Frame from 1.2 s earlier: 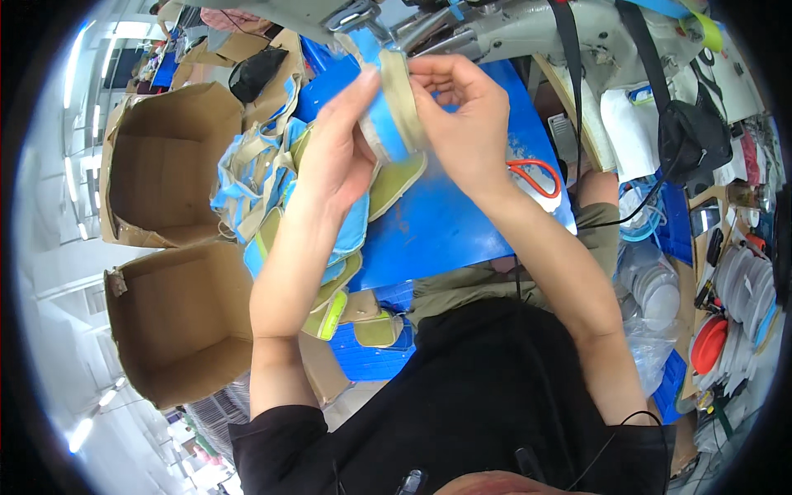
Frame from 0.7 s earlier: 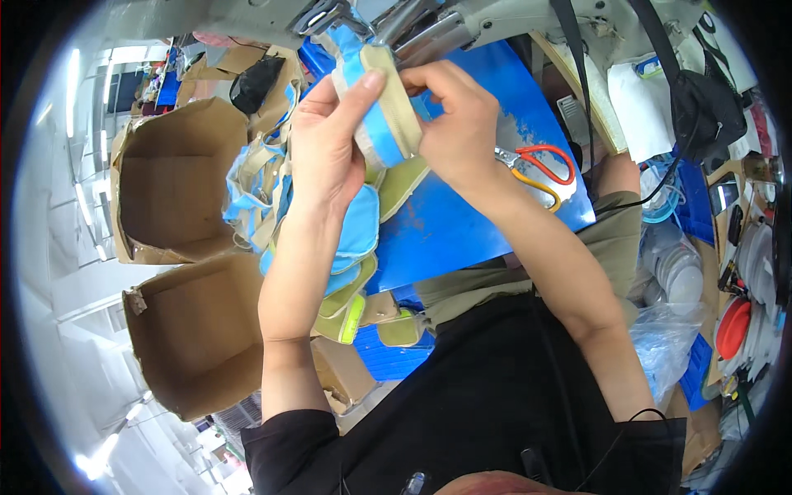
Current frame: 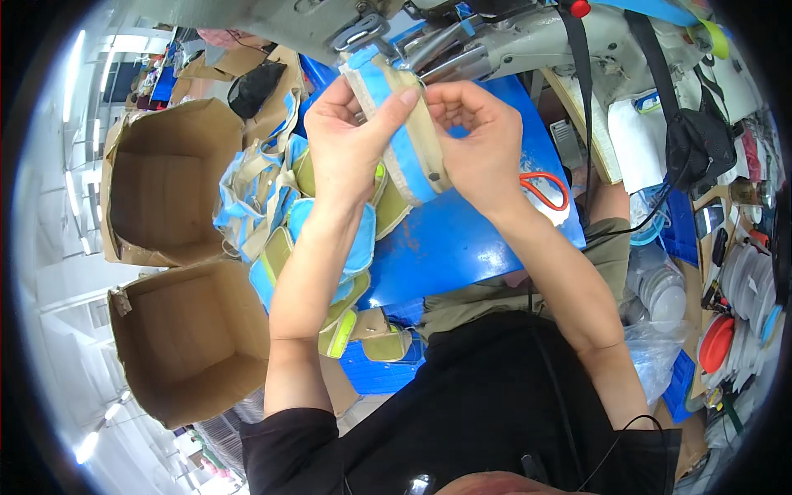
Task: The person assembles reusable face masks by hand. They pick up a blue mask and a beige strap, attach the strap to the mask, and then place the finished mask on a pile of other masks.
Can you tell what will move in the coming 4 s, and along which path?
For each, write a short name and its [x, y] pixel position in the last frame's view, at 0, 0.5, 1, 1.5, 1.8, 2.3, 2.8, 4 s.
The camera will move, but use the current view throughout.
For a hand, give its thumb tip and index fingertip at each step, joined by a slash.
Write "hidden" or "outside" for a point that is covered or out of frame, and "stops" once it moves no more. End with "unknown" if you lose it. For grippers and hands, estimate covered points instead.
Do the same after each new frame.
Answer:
blue and beige fabric piece with green lining: [401, 126] [409, 141] [415, 149] [402, 149] [413, 160] [418, 157] [404, 125] [385, 101]
left hand: [410, 96]/[394, 74] [416, 88]/[389, 66] [427, 86]/[388, 57] [397, 148]/[394, 133] [406, 154]/[417, 132] [441, 147]/[447, 140] [431, 123]/[437, 122] [408, 80]/[406, 76]
right hand: [414, 118]/[421, 98] [423, 121]/[422, 103] [435, 126]/[430, 111] [457, 170]/[448, 139] [458, 179]/[448, 147] [466, 181]/[456, 163] [454, 164]/[445, 149] [422, 106]/[417, 93]

